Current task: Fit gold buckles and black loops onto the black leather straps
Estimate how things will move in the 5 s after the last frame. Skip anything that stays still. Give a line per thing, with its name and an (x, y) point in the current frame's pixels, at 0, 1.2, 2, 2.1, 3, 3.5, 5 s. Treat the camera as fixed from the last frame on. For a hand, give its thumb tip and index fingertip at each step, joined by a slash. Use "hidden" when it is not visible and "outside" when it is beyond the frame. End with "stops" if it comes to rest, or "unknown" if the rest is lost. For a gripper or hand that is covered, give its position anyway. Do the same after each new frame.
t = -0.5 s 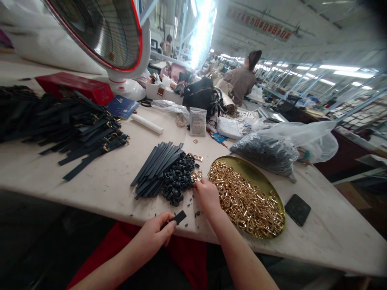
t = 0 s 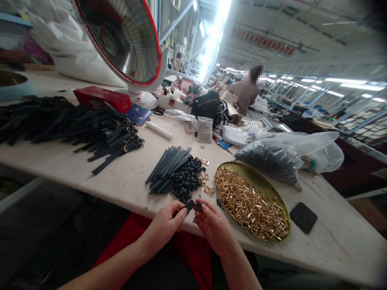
black leather strap: (187, 207) (182, 211) (181, 244) (182, 244) (186, 223) (187, 231) (166, 236)
gold buckle: hidden (184, 219) (191, 236) (192, 236) hidden hidden hidden
small black loop: (198, 206) (189, 214) hidden hidden hidden hidden hidden
left hand: (188, 209)/(186, 218) (184, 219)/(189, 216) (187, 243)/(181, 242) (187, 245)/(183, 246) (187, 232)/(188, 236) (189, 239)/(188, 240) (168, 246)/(163, 258)
right hand: (202, 205)/(198, 200) (192, 211)/(193, 204) (190, 242)/(189, 241) (192, 240)/(191, 242) (190, 220)/(191, 227) (190, 230)/(193, 233) (175, 242)/(168, 237)

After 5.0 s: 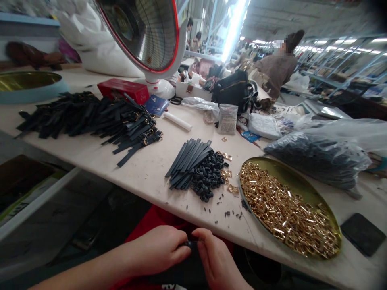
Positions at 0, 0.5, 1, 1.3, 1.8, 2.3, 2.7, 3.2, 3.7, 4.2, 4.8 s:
black leather strap: (190, 243) (125, 158) (140, 159) stops
black leather strap: hidden hidden (164, 151) (190, 185) (192, 233) (202, 204) (208, 206) (213, 234) (214, 215) (214, 199) (213, 218)
small black loop: hidden hidden hidden hidden hidden (219, 191) (216, 204) (218, 232) hidden hidden hidden
gold buckle: (235, 190) (235, 190) (235, 190) (235, 190) (235, 190) (235, 190) (235, 190) (235, 190) (234, 189) (219, 206) (217, 225)
left hand: (191, 250)/(186, 260) (154, 151)/(150, 148) (159, 156)/(157, 152) (190, 194)/(182, 191) (207, 224)/(207, 224) (205, 208)/(206, 212) (208, 209)/(206, 222) (214, 244)/(218, 237) unknown
right hand: (198, 245)/(190, 238) (208, 203)/(207, 197) (238, 203)/(235, 198) (232, 187)/(230, 188) (218, 185)/(219, 184) (219, 193)/(220, 191) (218, 205)/(220, 211) (217, 233)/(217, 229) (239, 191)/(236, 193) (222, 207)/(215, 205) (219, 220)/(219, 217)

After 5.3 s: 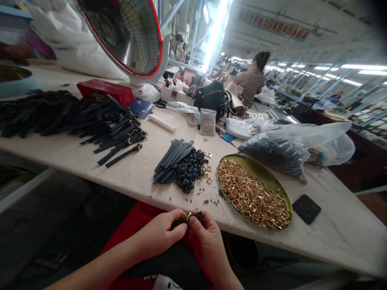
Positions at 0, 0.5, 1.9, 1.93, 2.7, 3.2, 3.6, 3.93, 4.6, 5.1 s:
black leather strap: (187, 219) (191, 213) (195, 226) (195, 226) (188, 194) (183, 200) (181, 214) (183, 215) (185, 210) (187, 211)
gold buckle: (189, 216) (188, 216) (186, 227) (185, 227) hidden hidden hidden hidden hidden (183, 211)
small black loop: hidden hidden hidden hidden (200, 177) (193, 198) (190, 211) (193, 212) (190, 209) (189, 210)
left hand: (187, 225)/(189, 231) (188, 218)/(185, 225) (191, 232)/(185, 239) (192, 233)/(184, 238) (189, 195)/(186, 203) (187, 200)/(187, 208) (182, 216)/(181, 225) (184, 218)/(180, 227) (185, 213)/(184, 222) (183, 216)/(189, 209)
right hand: (191, 219)/(191, 217) (196, 209)/(193, 219) (192, 227)/(195, 231) (192, 226)/(195, 230) (201, 178)/(199, 179) (197, 191)/(195, 201) (192, 207)/(189, 209) (196, 205)/(193, 213) (192, 211)/(189, 204) (191, 210)/(191, 209)

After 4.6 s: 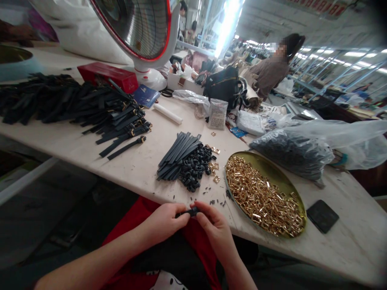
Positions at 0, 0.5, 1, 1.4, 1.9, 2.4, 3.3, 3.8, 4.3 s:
black leather strap: (189, 213) (191, 214) (189, 230) (189, 230) (189, 230) (187, 230) (182, 253) (183, 219) (180, 211)
gold buckle: hidden (187, 214) (192, 228) (205, 225) (204, 229) hidden hidden hidden hidden
left hand: (189, 216)/(188, 225) (187, 220)/(195, 212) (190, 235)/(184, 228) (190, 248)/(189, 241) (191, 233)/(192, 230) (188, 232)/(185, 239) (183, 265)/(173, 280) (178, 222)/(174, 236) (174, 211)/(173, 220)
right hand: (197, 214)/(194, 206) (197, 214)/(196, 212) (194, 236)/(190, 234) (197, 226)/(201, 229) (194, 223)/(194, 225) (192, 227)/(191, 230) (185, 261)/(182, 260) (185, 219)/(181, 219) unknown

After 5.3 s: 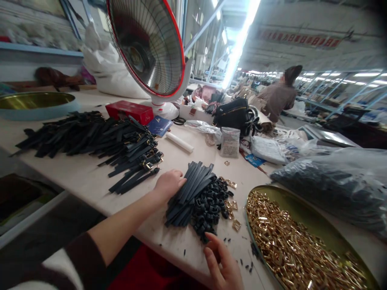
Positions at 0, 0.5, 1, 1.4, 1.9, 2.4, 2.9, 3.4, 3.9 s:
black leather strap: (184, 177) (189, 195) outside (188, 282) (181, 233) outside outside outside outside
small black loop: hidden hidden hidden (228, 260) (219, 278) outside outside (227, 284) outside
left hand: (182, 179)/(180, 179) (183, 201)/(188, 200) (205, 289)/(205, 285) (198, 257)/(199, 247) (183, 227)/(183, 218) outside outside outside outside
right hand: (209, 251)/(206, 237) (244, 231)/(239, 224) (229, 222)/(224, 218) (226, 260)/(223, 257) (223, 281)/(221, 275) outside outside (230, 288)/(228, 281) outside/(222, 276)

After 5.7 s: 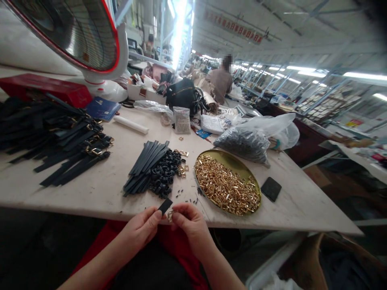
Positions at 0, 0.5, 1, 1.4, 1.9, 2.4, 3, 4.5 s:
black leather strap: (164, 207) (166, 233) (167, 227) (167, 226) (169, 233) (161, 206) (160, 210) (166, 223)
gold buckle: (170, 216) (171, 226) (162, 227) (161, 229) (157, 236) hidden hidden (159, 221)
small black loop: hidden hidden hidden hidden hidden hidden (171, 204) (167, 223)
left hand: (165, 214)/(165, 224) (163, 239)/(164, 249) (164, 234)/(160, 243) (166, 233)/(160, 241) (163, 246)/(156, 251) (161, 209)/(162, 215) (164, 208)/(165, 217) (161, 224)/(162, 215)
right hand: (174, 216)/(175, 211) (172, 223)/(173, 223) (167, 227)/(164, 233) (171, 218)/(168, 226) (164, 237)/(168, 244) (180, 173)/(179, 175) (172, 205)/(176, 207) (175, 213)/(170, 223)

